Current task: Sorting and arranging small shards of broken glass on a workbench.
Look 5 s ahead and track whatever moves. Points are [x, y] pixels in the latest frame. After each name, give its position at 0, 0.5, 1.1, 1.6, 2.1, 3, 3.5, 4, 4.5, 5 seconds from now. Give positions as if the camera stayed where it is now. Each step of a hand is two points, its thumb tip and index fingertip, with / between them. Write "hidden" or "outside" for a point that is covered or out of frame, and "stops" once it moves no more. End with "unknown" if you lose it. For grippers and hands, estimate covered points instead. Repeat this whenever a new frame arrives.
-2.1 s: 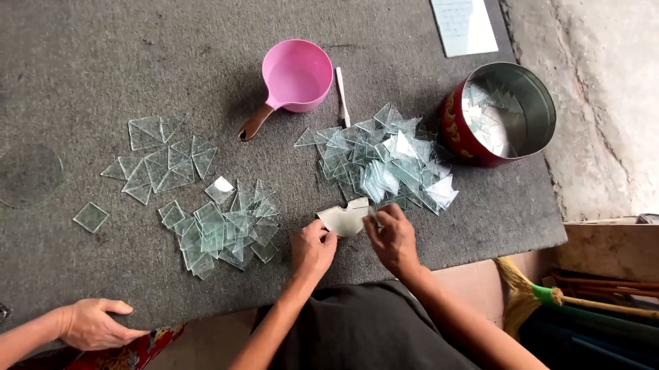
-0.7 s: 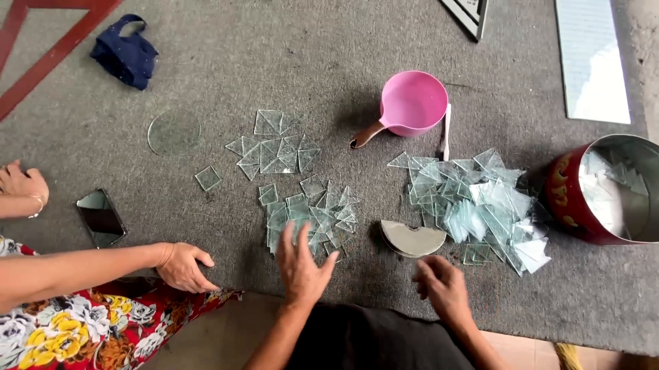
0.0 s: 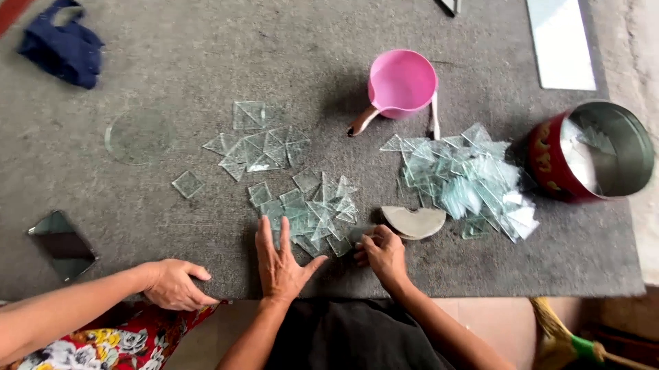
small clear glass shard: [360, 245] [355, 242] [345, 251] [344, 223] [353, 211] [347, 181] [345, 182] [355, 186] [348, 176] [340, 176]
pile of clear glass squares and triangles: [307, 214] [306, 212] [303, 211] [302, 201] [302, 192] [295, 189] [289, 187] [290, 188] [286, 193] [286, 193]
small stack of glass pieces: hidden hidden hidden hidden [317, 187] hidden hidden [324, 178] [294, 156] [251, 158]
left hand: [326, 256]/[282, 217] [310, 245]/[275, 213] [287, 250]/[259, 220] [294, 231]/[260, 212] [290, 217]/[263, 204] [339, 204]/[333, 182] [335, 178]/[328, 173] [332, 185]/[334, 177] [300, 158]/[291, 156] [256, 160]/[239, 153]
right hand: [362, 237]/[361, 237] [355, 234]/[354, 241] [343, 245]/[341, 252] [341, 222]/[339, 226] [346, 212]/[350, 220] [351, 199]/[354, 177] [356, 193]/[352, 177] [359, 194]/[358, 175] [337, 184]/[353, 174] [339, 182]/[347, 176]

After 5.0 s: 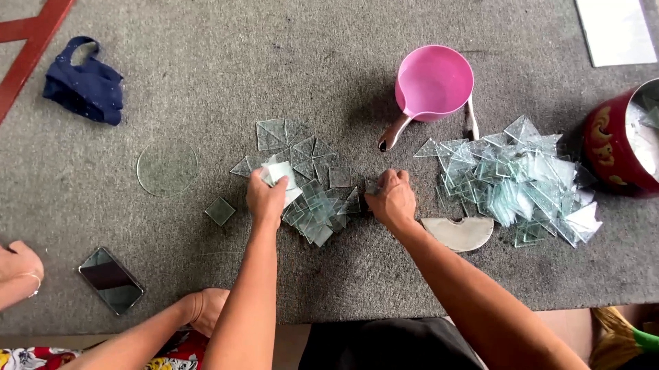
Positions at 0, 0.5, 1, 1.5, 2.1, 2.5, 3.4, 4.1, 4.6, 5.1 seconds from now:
small clear glass shard: [373, 187] [377, 191] [375, 193] [382, 200] [385, 202] [390, 207] [316, 162] hidden hidden hidden
clear glass square: [219, 212] [219, 212] [226, 203] [270, 173] hidden hidden hidden hidden hidden hidden
left hand: [285, 180]/[267, 174] [270, 185]/[251, 175] [240, 205]/[213, 202] [278, 176]/[264, 163] [312, 235]/[275, 218] [312, 235]/[275, 217] [313, 229]/[274, 213] [314, 232]/[274, 215] [335, 274]/[286, 270] [410, 235]/[385, 216]
right hand: [373, 194]/[381, 187] [374, 200]/[381, 190] [377, 203]/[380, 193] [382, 209]/[386, 198] [381, 214]/[386, 200] [384, 220]/[389, 208] [317, 174]/[317, 171] [389, 194]/[389, 179] [444, 169]/[473, 156] [483, 152]/[480, 160]

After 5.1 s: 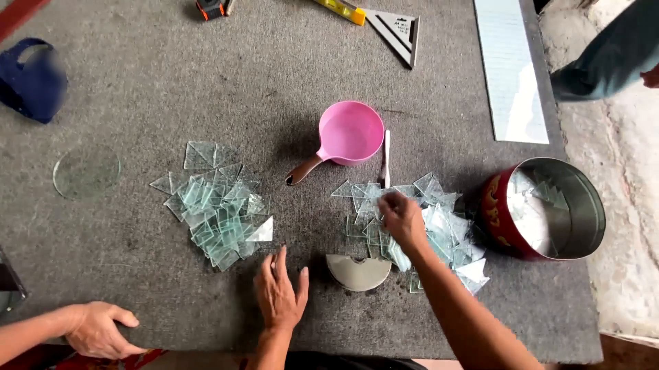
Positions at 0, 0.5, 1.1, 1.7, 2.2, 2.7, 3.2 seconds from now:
clear glass triangle: [383, 203] [351, 127] [342, 132] [343, 132] [340, 130] [355, 116] [400, 184]
left hand: [305, 270]/[283, 248] [308, 264]/[281, 244] [313, 267]/[282, 245] [312, 266]/[283, 247] [312, 264]/[282, 245] [313, 256]/[283, 239] [310, 262]/[284, 244]
right hand: [379, 201]/[377, 207] [349, 124]/[355, 131] [340, 130]/[346, 143] [345, 124]/[347, 123] [345, 122]/[344, 123] [356, 116]/[353, 110] [403, 172]/[399, 178]

